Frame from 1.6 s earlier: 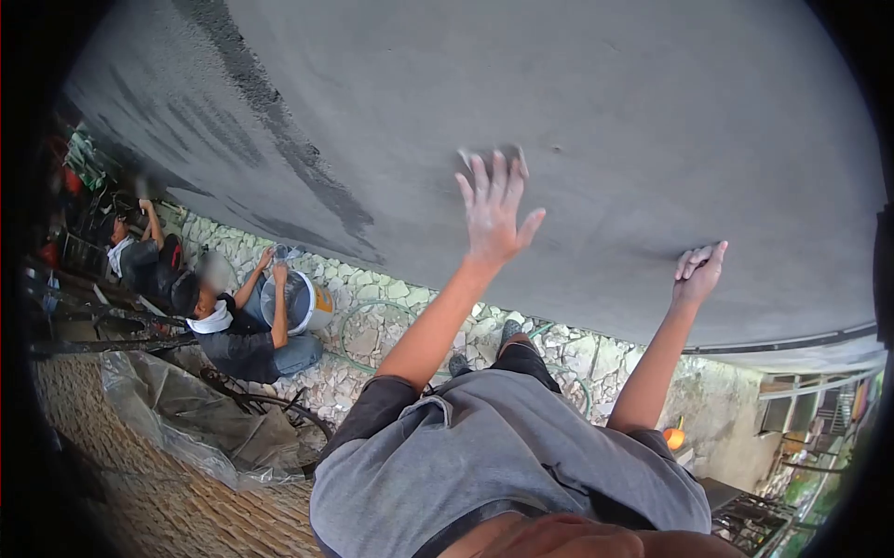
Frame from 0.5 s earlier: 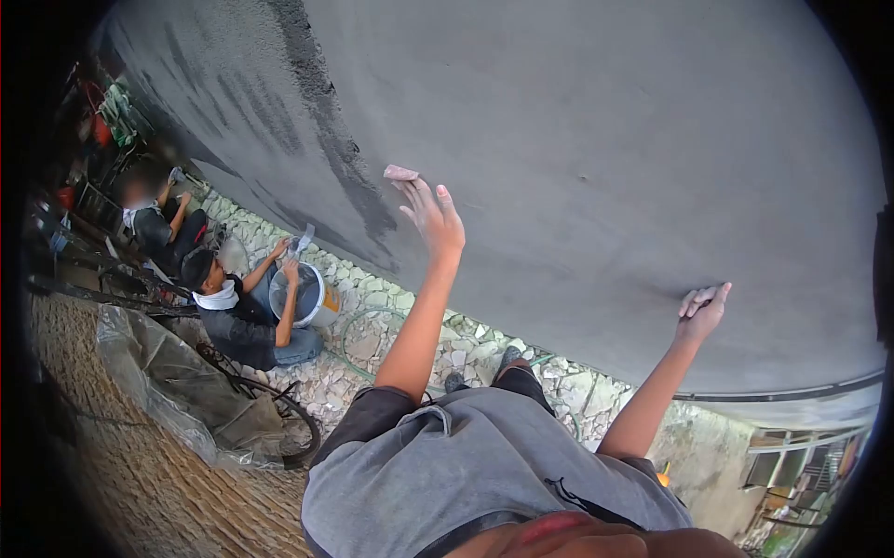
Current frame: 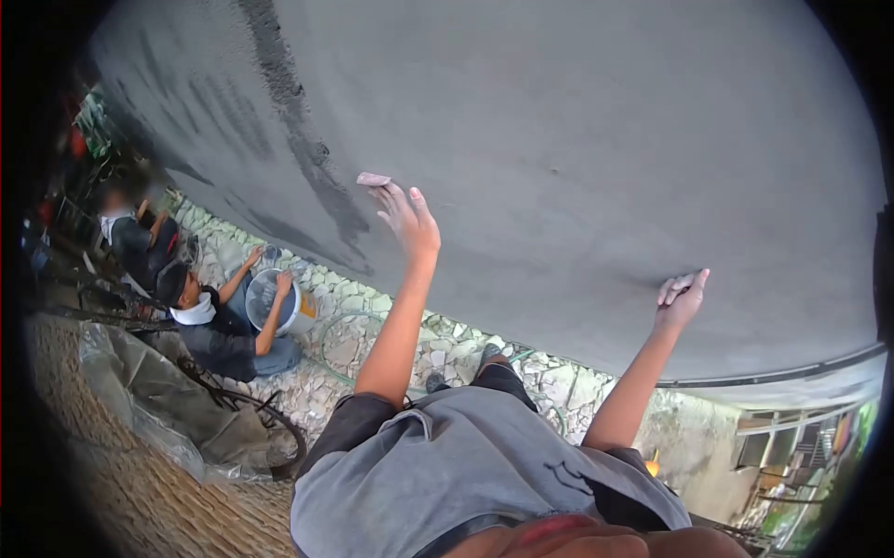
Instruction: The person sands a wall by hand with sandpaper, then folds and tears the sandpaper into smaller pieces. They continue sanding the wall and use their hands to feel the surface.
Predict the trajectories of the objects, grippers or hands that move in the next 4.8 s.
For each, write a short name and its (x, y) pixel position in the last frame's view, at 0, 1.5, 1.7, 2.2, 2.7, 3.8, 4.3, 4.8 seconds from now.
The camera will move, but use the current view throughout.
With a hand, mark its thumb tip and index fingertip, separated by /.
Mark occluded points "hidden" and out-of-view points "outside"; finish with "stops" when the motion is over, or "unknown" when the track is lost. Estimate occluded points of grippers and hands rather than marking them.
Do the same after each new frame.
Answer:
reddish-gray piece of sandpaper: (373, 180) (487, 191) (499, 151) (548, 175) (546, 190) (463, 279) (464, 315) (475, 338)
left hand: (430, 194)/(394, 181) (524, 230)/(498, 190) (547, 207)/(511, 154) (582, 231)/(562, 175) (567, 233)/(557, 187) (446, 281)/(449, 277) (437, 308)/(451, 307) (462, 315)/(482, 316)
right hand: (711, 274)/(683, 288) (705, 273)/(687, 290) (705, 274)/(682, 286) (705, 278)/(682, 291) (643, 286)/(621, 308) (565, 312)/(528, 280) (483, 330)/(480, 331) (481, 360)/(472, 371)

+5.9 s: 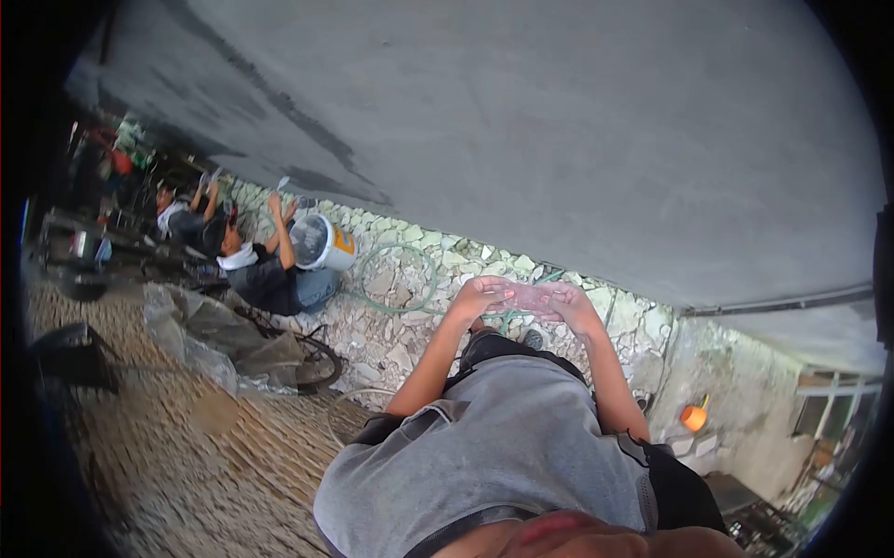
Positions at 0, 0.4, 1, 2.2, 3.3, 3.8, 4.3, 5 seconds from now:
reddish-gray piece of sandpaper: (531, 299) (530, 287) (502, 304) (448, 240) (366, 99) (366, 252) (326, 188) (369, 113)
left hand: (511, 293)/(511, 283) (511, 285)/(509, 280) (484, 298)/(484, 291) (369, 250)/(373, 241) (319, 248)/(325, 246) (360, 241)/(373, 235) (313, 183)/(333, 181) (398, 119)/(365, 104)
right hand: (545, 302)/(540, 288) (554, 287)/(545, 277) (523, 304)/(510, 293) (447, 220)/(444, 215) (379, 109)/(364, 97) (357, 232)/(356, 241) (447, 276)/(457, 283) (508, 340)/(506, 352)

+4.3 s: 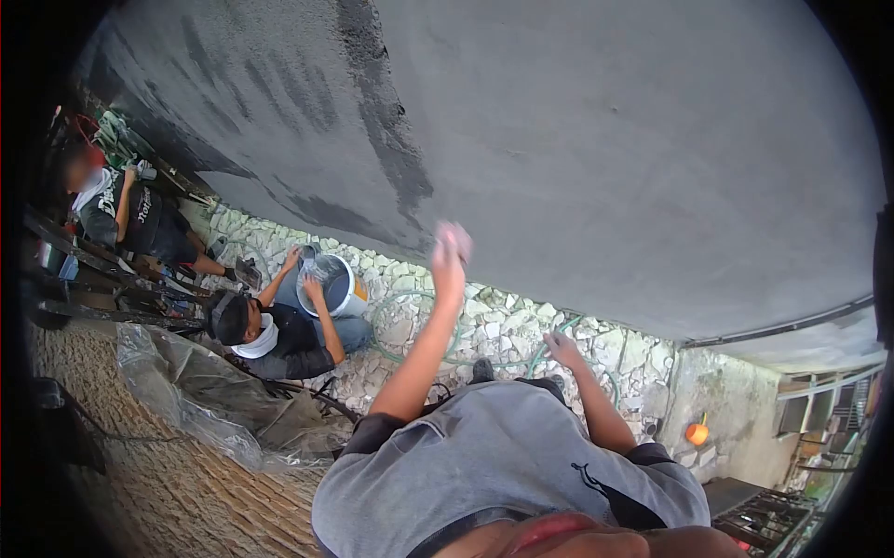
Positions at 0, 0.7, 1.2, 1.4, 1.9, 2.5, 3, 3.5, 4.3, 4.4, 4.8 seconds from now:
reddish-gray piece of sandpaper: (455, 241) (521, 163) (497, 146) (489, 145) (537, 198) (599, 305) (608, 329) (623, 346) (602, 381) (606, 388) (589, 391)
left hand: (446, 234)/(457, 233) (557, 179)/(519, 152) (523, 142)/(489, 135) (511, 144)/(483, 134) (519, 203)/(525, 199) (597, 304)/(597, 299) (600, 312)/(597, 294) (603, 306)/(610, 310) (587, 346)/(605, 355) (582, 350)/(603, 358) (545, 355)/(570, 353)
right hand: (543, 336)/(546, 341) (588, 388)/(582, 399) (591, 403)/(585, 415) (593, 391)/(589, 400) (580, 348)/(573, 350) (606, 313)/(600, 323) (613, 333)/(606, 343) (631, 351)/(640, 357) (602, 386)/(599, 398) (600, 396)/(599, 406) (592, 400)/(594, 410)

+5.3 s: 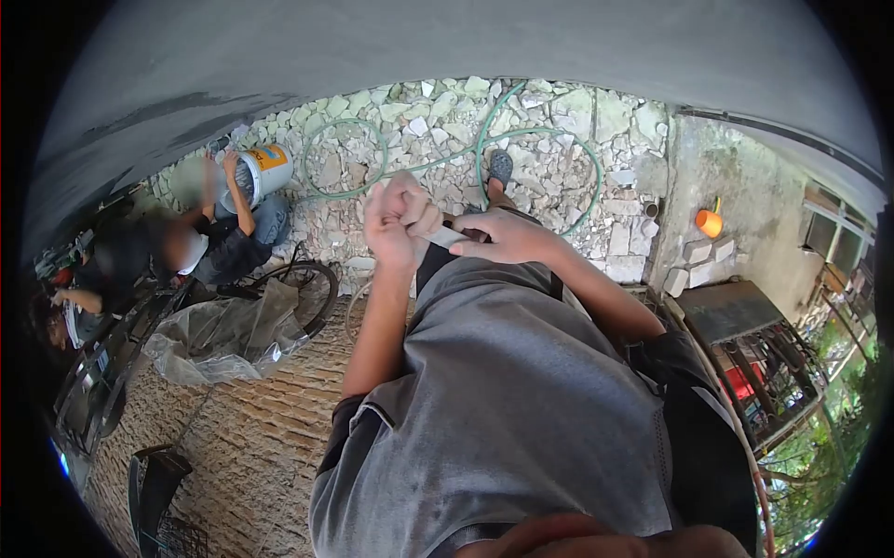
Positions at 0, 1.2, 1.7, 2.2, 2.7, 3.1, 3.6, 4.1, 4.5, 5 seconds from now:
reddish-gray piece of sandpaper: (441, 236) (275, 54) outside hidden (420, 55) hidden (390, 17) (414, 38) outside (433, 138)
left hand: (372, 183)/(411, 193) (313, 247)/(320, 254) (303, 237)/(311, 240) (308, 233)/(317, 235) (303, 225)/(312, 228) (305, 235)/(313, 235) (307, 237)/(313, 238) (306, 226)/(312, 228) (312, 241)/(320, 245) (302, 236)/(311, 238)
right hand: (454, 244)/(466, 246) (250, 63)/outside unknown

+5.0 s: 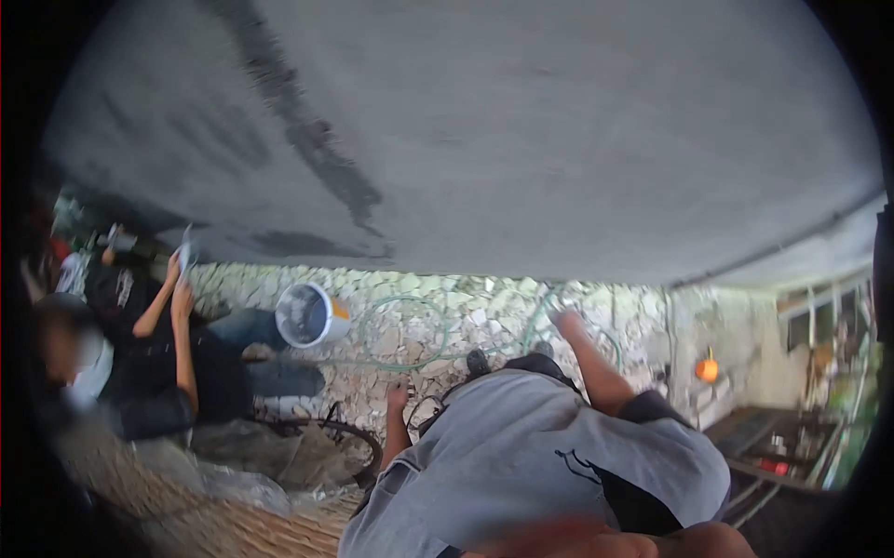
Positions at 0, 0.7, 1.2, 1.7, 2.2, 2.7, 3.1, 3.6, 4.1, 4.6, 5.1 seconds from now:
reddish-gray piece of sandpaper: (555, 304) (540, 311) (585, 303) (614, 318) (629, 301) (637, 303) (662, 297) (644, 298) (618, 311) (617, 316) (624, 318)
left hand: (406, 376)/(409, 383) (470, 315)/(466, 316) (589, 304)/(575, 297) (623, 318)/(607, 304) (641, 297)/(627, 280) (649, 299)/(634, 279) (670, 302)/(649, 280) (648, 306)/(639, 291) (613, 310)/(603, 304) (620, 322)/(603, 308) (622, 324)/(616, 313)
right hand: (548, 314)/(560, 322) (534, 309)/(531, 311) (589, 304)/(585, 307) (615, 318)/(612, 316) (629, 315)/(624, 308) (638, 317)/(637, 309) (663, 310)/(661, 303) (647, 307)/(647, 307) (624, 321)/(624, 316) (625, 321)/(620, 320) (635, 326)/(626, 323)

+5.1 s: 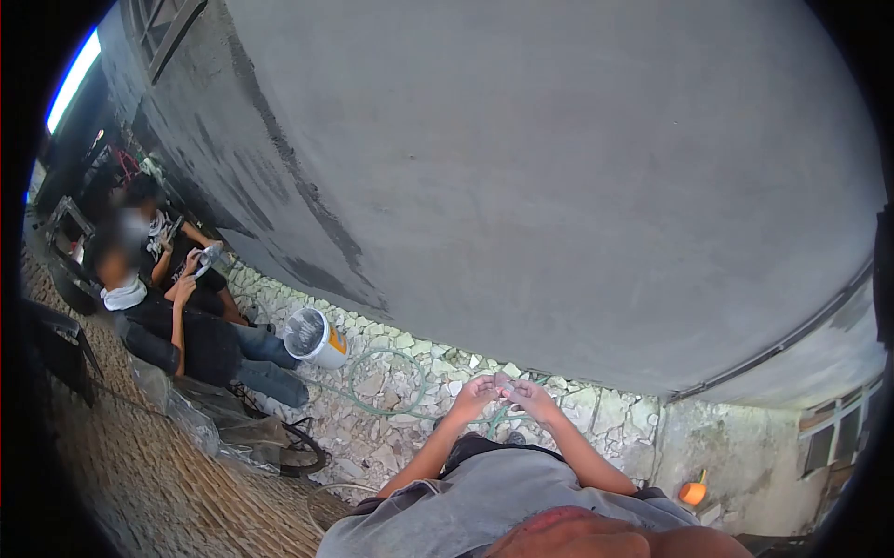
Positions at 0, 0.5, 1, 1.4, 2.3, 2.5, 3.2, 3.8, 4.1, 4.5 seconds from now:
reddish-gray piece of sandpaper: (504, 385) (479, 390) (477, 391) (476, 393) (461, 395) (458, 382) (401, 351) (412, 330) (431, 320) (425, 330)
left hand: (501, 390)/(503, 380) (477, 393)/(477, 384) (475, 400)/(472, 385) (473, 395)/(471, 378) (452, 391)/(450, 375) (457, 370)/(455, 359) (385, 323)/(397, 325) (398, 302)/(411, 304) (415, 296)/(429, 301) (406, 295)/(423, 305)
right hand: (508, 393)/(505, 390) (488, 398)/(489, 402) (482, 399)/(488, 397) (481, 399)/(479, 387) (466, 390)/(469, 388) (463, 380)/(468, 378) (405, 352)/(416, 360) (416, 339)/(426, 340) (437, 319)/(437, 335) (429, 319)/(431, 337)

